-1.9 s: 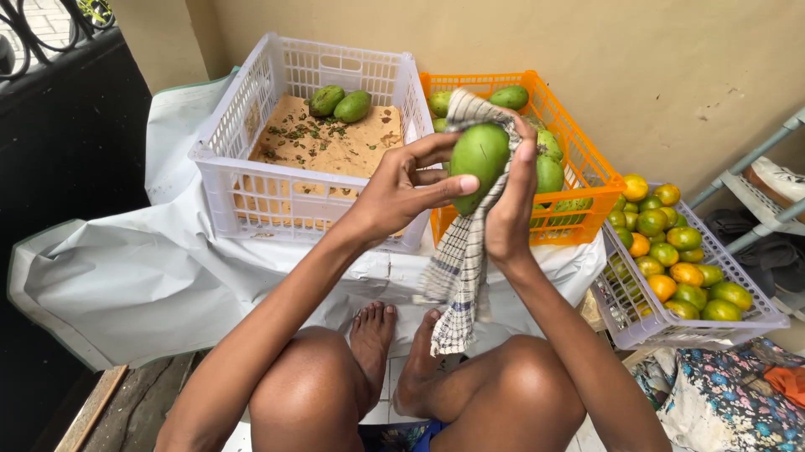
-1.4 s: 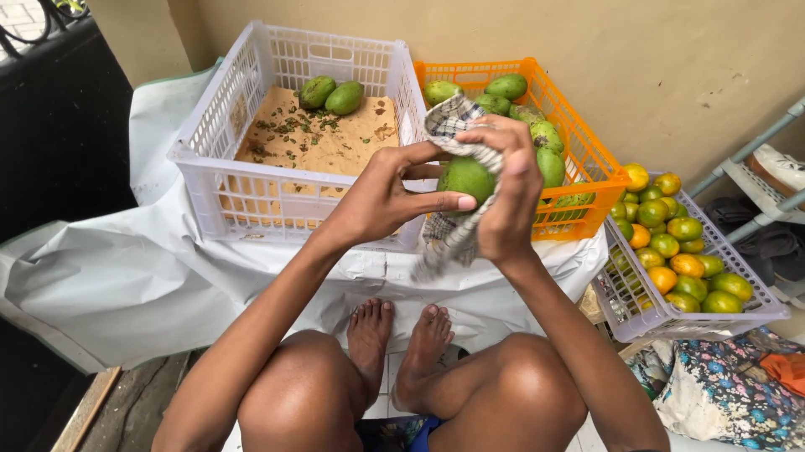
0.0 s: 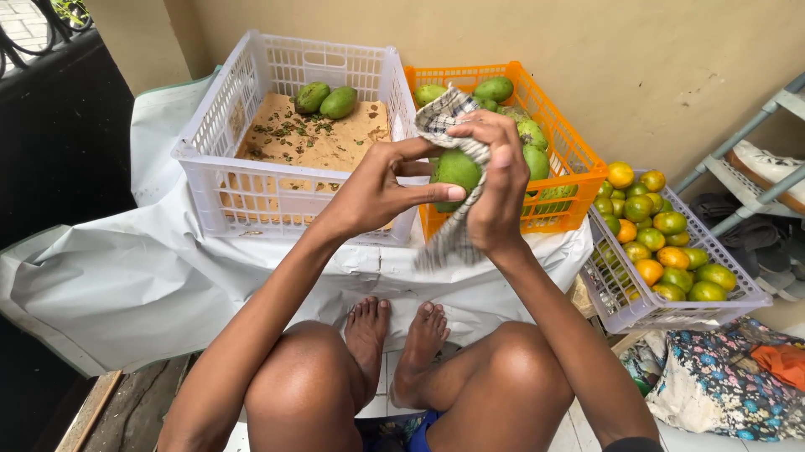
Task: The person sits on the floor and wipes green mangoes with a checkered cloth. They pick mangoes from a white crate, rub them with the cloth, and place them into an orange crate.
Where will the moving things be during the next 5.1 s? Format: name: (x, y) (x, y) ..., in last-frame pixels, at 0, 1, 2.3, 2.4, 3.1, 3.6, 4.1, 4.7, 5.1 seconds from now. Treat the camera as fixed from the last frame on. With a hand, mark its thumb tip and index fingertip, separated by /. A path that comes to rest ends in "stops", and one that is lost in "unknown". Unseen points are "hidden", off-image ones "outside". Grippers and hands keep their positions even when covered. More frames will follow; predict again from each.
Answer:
green mango with a dark patch: (457, 176) (454, 130) (456, 172) (464, 159) (454, 168) (425, 144) (426, 108) (451, 133) (424, 163)
checkered cloth: (458, 182) (442, 220) (465, 202) (457, 233) (465, 240) (446, 146) (430, 172) (438, 222) (438, 139)
left hand: (460, 192)/(464, 138) (457, 153)/(448, 101) (457, 195)/(461, 138) (458, 181)/(459, 125) (459, 186)/(459, 129) (443, 166)/(431, 105) (431, 143)/(418, 89) (448, 161)/(441, 108) (435, 180)/(441, 136)
right hand: (511, 160)/(454, 131) (506, 155)/(482, 95) (522, 148)/(454, 128) (523, 145)/(479, 108) (503, 155)/(461, 113) (439, 177)/(435, 110) (436, 191)/(454, 113) (477, 163)/(485, 96) (440, 191)/(422, 128)

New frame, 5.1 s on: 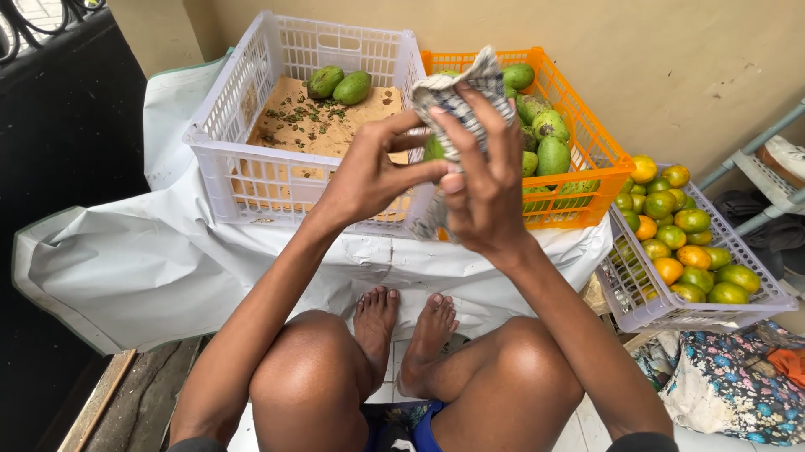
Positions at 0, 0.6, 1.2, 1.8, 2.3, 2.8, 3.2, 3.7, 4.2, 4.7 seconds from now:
green mango with a dark patch: (439, 151) (445, 101) (480, 143) (464, 122) (449, 104) (467, 172) (449, 101) (475, 154) (457, 130) (435, 109)
checkered cloth: (455, 126) (474, 133) (460, 221) (457, 126) (441, 206) (471, 190) (441, 186) (479, 224) (499, 116) (493, 112)
left hand: (450, 169)/(458, 122) (450, 132)/(452, 99) (479, 188)/(469, 111) (455, 165)/(454, 141) (464, 140)/(449, 90) (467, 198)/(470, 133) (462, 137)/(448, 86) (469, 189)/(473, 123) (473, 169)/(456, 88) (451, 128)/(416, 99)
right hand: (456, 181)/(438, 114) (459, 165)/(461, 110) (520, 108)/(480, 102) (447, 176)/(432, 114) (487, 139)/(489, 81) (496, 153)/(460, 118) (483, 149)/(489, 88) (520, 120)/(476, 106) (492, 163)/(481, 103) (470, 138)/(468, 86)

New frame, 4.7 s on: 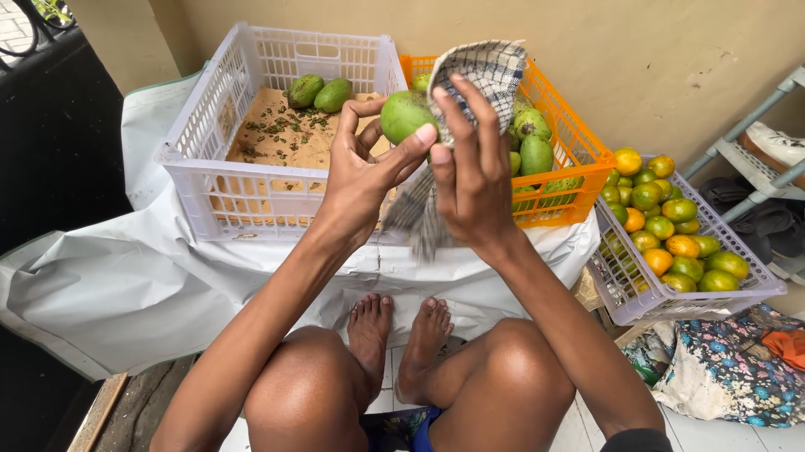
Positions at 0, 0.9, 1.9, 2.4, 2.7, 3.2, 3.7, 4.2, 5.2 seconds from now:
green mango with a dark patch: (410, 119) (466, 179) (440, 174) (424, 119) (447, 175) (456, 128) (432, 151) (421, 109) (462, 149)
checkered cloth: (468, 119) (518, 137) (453, 203) (421, 208) (463, 182) (460, 186) (445, 159) (425, 219) (465, 187)
left hand: (427, 137)/(392, 109) (449, 203)/(468, 146) (463, 199)/(442, 146) (440, 157)/(422, 115) (454, 178)/(447, 134) (438, 156)/(450, 120) (440, 177)/(424, 110) (430, 155)/(405, 98) (452, 199)/(449, 118)
right hand: (446, 147)/(441, 94) (532, 154)/(486, 115) (470, 159)/(439, 121) (444, 193)/(447, 110) (494, 187)/(449, 112) (426, 169)/(483, 103) (444, 194)/(433, 118) (442, 182)/(454, 105) (491, 145)/(490, 92)

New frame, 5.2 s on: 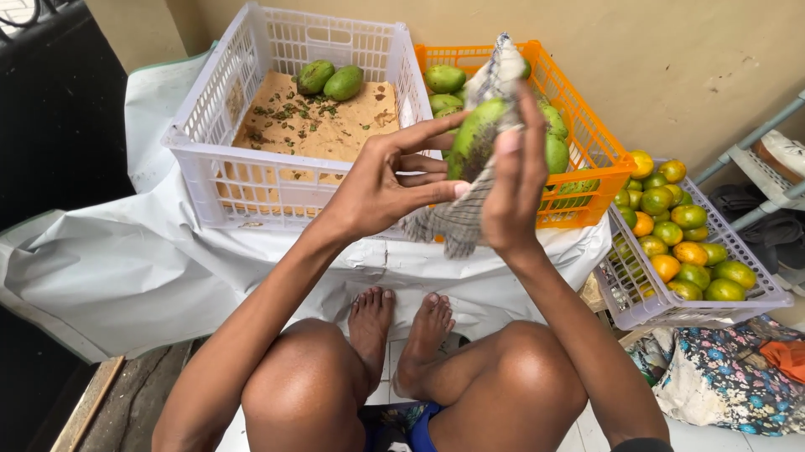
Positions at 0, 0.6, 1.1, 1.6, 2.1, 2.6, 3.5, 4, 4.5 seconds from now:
green mango with a dark patch: (478, 142) (498, 152) (490, 148) (481, 136) (475, 173) (477, 143) (480, 170) (452, 137) (422, 101)
checkered cloth: (478, 182) (497, 185) (482, 215) (459, 209) (513, 241) (480, 245) (479, 235) (453, 152) (443, 180)
left hand: (464, 193)/(466, 108) (474, 207)/(476, 117) (500, 190)/(473, 137) (478, 178)/(469, 105) (454, 197)/(475, 145) (457, 169)/(459, 111) (476, 195)/(476, 129) (459, 182)/(460, 147) (436, 142)/(415, 83)
right hand: (509, 139)/(510, 84) (549, 136)/(524, 94) (538, 147)/(510, 122) (541, 145)/(524, 107) (499, 110)/(436, 104) (520, 133)/(516, 117) (525, 120)/(505, 126) (469, 158)/(457, 98) (462, 172)/(454, 102)

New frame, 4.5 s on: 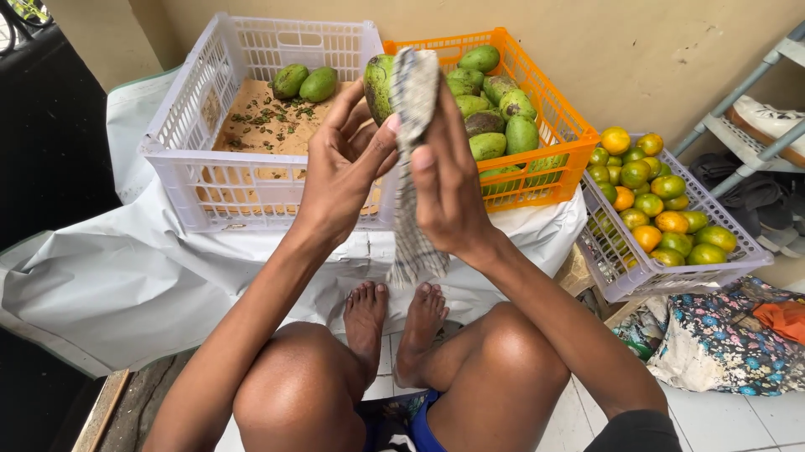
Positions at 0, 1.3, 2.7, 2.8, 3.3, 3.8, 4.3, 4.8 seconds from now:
green mango with a dark patch: (384, 90) (426, 130) (405, 110) (426, 127) (414, 109) (409, 127) (424, 153) (412, 95)
checkered cloth: (410, 163) (432, 219) (420, 156) (447, 161) (431, 164) (420, 198) (430, 217) (435, 187)
left hand: (400, 128)/(377, 74) (418, 152)/(407, 89) (416, 141)/(396, 74) (432, 152)/(419, 83) (407, 121)/(406, 82) (430, 156)/(413, 84) (430, 195)/(422, 94) (433, 143)/(387, 60)
right hand: (425, 153)/(414, 88) (473, 96)/(423, 107) (448, 150)/(438, 79) (485, 127)/(464, 82) (451, 131)/(462, 87) (445, 121)/(445, 79) (455, 111)/(440, 120) (465, 122)/(452, 83)

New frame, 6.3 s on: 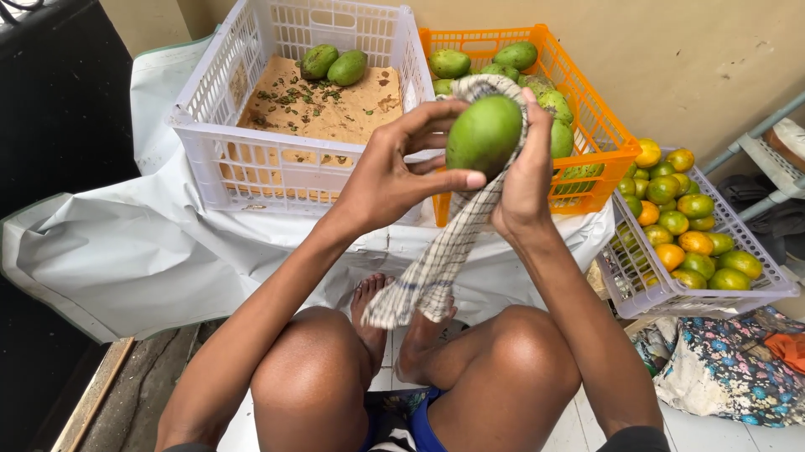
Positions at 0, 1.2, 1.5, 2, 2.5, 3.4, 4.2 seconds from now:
green mango with a dark patch: (483, 138) (455, 142) (449, 115) (438, 108) (432, 119) (424, 109) (437, 139)
checkered cloth: (458, 226) (459, 208) (462, 251) (466, 172) (461, 196) (457, 190) (457, 139)
left hand: (478, 186)/(469, 108) (464, 189)/(445, 93) (470, 164)/(434, 86) (464, 158)/(431, 67) (455, 167)/(436, 73) (445, 145)/(400, 86) (427, 105)/(452, 127)
right hand: (530, 110)/(518, 86) (488, 119)/(460, 79) (501, 115)/(490, 90) (482, 137)/(473, 80) (463, 132)/(468, 94) (465, 139)/(481, 76) (475, 112)/(471, 65)

